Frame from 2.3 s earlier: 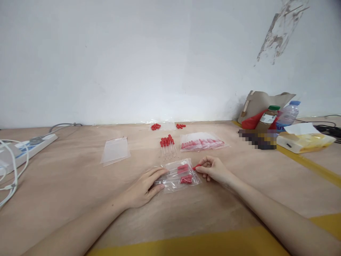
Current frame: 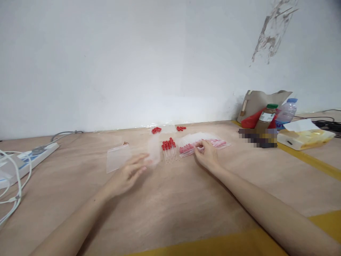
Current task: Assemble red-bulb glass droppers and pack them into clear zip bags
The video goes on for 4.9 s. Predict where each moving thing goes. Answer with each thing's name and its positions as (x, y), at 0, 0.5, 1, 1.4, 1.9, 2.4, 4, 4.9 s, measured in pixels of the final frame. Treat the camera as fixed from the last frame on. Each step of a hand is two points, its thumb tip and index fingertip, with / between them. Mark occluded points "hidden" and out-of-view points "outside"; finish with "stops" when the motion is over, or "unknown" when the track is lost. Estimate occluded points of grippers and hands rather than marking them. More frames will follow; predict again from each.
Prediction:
clear zip bag: (150, 152) (173, 179) (176, 179) (179, 180) (180, 178) (185, 178) (181, 178) (183, 180)
red-bulb glass dropper: hidden (176, 146) (177, 141) (208, 159) (190, 171) (191, 175) (183, 180) (183, 180)
left hand: (145, 169)/(152, 163) (161, 186)/(167, 180) (160, 187)/(168, 180) (162, 188)/(169, 179) (164, 193)/(169, 174) (167, 197)/(174, 177) (165, 190)/(174, 180) (165, 190)/(172, 175)
right hand: (197, 148)/(197, 148) (170, 138)/(172, 143) (174, 133)/(175, 134) (213, 148)/(217, 149) (199, 168)/(202, 166) (196, 176)/(199, 171) unknown

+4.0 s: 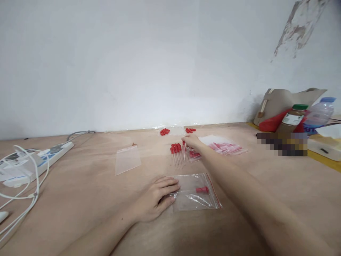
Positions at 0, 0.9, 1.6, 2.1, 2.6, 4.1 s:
red-bulb glass dropper: hidden (207, 174) (192, 189) hidden hidden hidden
red-bulb glass dropper: hidden hidden hidden hidden (195, 149) (194, 183)

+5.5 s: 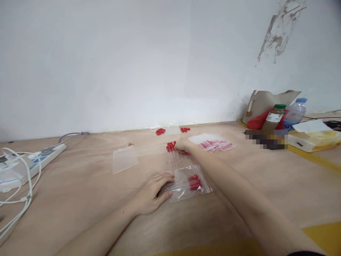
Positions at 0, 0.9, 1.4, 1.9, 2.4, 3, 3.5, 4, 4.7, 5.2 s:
clear zip bag: (188, 182) (188, 182) (188, 181) (187, 180) (188, 181) (186, 181) (188, 180) (187, 181) (187, 181) (194, 180)
red-bulb glass dropper: (177, 151) (209, 160) (195, 173) (184, 176) (183, 175) (181, 173) (181, 173) (181, 173) (182, 174) (190, 171)
red-bulb glass dropper: hidden hidden hidden hidden hidden (184, 143) (211, 157) (195, 170) (184, 177) (192, 175)
right hand: (175, 149)/(176, 148) (209, 158)/(215, 151) (203, 172)/(201, 169) (197, 168)/(197, 172) (190, 152)/(186, 151) (183, 141)/(182, 134) (211, 154)/(217, 148) (203, 166)/(202, 163) (201, 166)/(197, 163) (206, 167)/(206, 170)

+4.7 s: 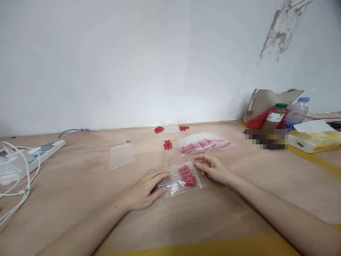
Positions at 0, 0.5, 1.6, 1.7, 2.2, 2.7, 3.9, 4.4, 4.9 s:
clear zip bag: (182, 178) (188, 178) (188, 147) (188, 147) (186, 147) stops
clear zip bag: (121, 156) (121, 156) (155, 190) (164, 197) (175, 183) (176, 179) (183, 179) stops
red-bulb glass dropper: (176, 172) (184, 169) hidden hidden hidden hidden hidden hidden hidden
red-bulb glass dropper: (178, 175) (187, 173) hidden hidden hidden hidden hidden hidden hidden
red-bulb glass dropper: hidden hidden hidden hidden (171, 147) (178, 133) (198, 167) (193, 176) (189, 177)
left hand: (166, 189)/(173, 175) (162, 182)/(167, 169) (137, 203)/(151, 192) (153, 207)/(163, 196) (166, 186)/(173, 181) (166, 192)/(173, 179) (169, 192)/(174, 175) stops
right hand: (196, 165)/(193, 161) (200, 165)/(201, 168) (196, 146)/(200, 147) (197, 146)/(199, 145) (171, 140)/(171, 140) (177, 129)/(176, 132) (208, 158)/(211, 160) (200, 178)/(203, 174) (199, 178)/(198, 177)

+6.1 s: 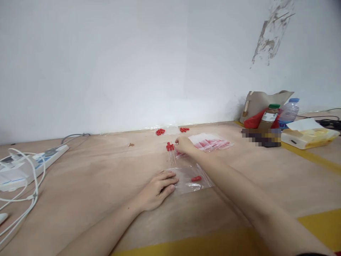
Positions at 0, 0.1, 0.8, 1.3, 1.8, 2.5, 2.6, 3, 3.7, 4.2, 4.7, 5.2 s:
red-bulb glass dropper: hidden (175, 151) (211, 149) (215, 163) (200, 173) (193, 175) (190, 177) (189, 179) hidden hidden hidden hidden
red-bulb glass dropper: hidden hidden hidden hidden hidden hidden hidden hidden hidden (174, 147) (220, 158) (212, 162)
right hand: (176, 146)/(176, 146) (173, 147)/(174, 145) (214, 136)/(216, 134) (219, 153)/(222, 153) (209, 172)/(210, 171) (205, 174)/(203, 171) (205, 172)/(202, 169) (206, 177)/(203, 166) (173, 145)/(174, 146) (172, 137)/(173, 138) (226, 145)/(229, 146) (217, 151)/(221, 152)

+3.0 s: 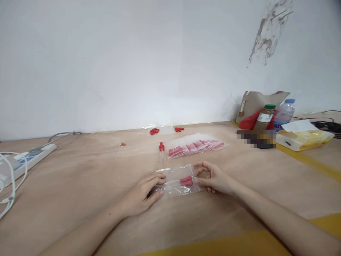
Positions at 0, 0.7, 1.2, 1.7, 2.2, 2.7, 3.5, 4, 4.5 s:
red-bulb glass dropper: hidden hidden (166, 147) (212, 160) (204, 163) (197, 165) (184, 175) (178, 177) (179, 180)
right hand: (196, 180)/(194, 168) (165, 145)/(166, 146) (165, 137)/(165, 138) (218, 146)/(222, 147) (209, 153)/(214, 153) (205, 158)/(209, 158) (194, 175)/(194, 173) (191, 174)/(190, 175) (195, 161)/(197, 163)

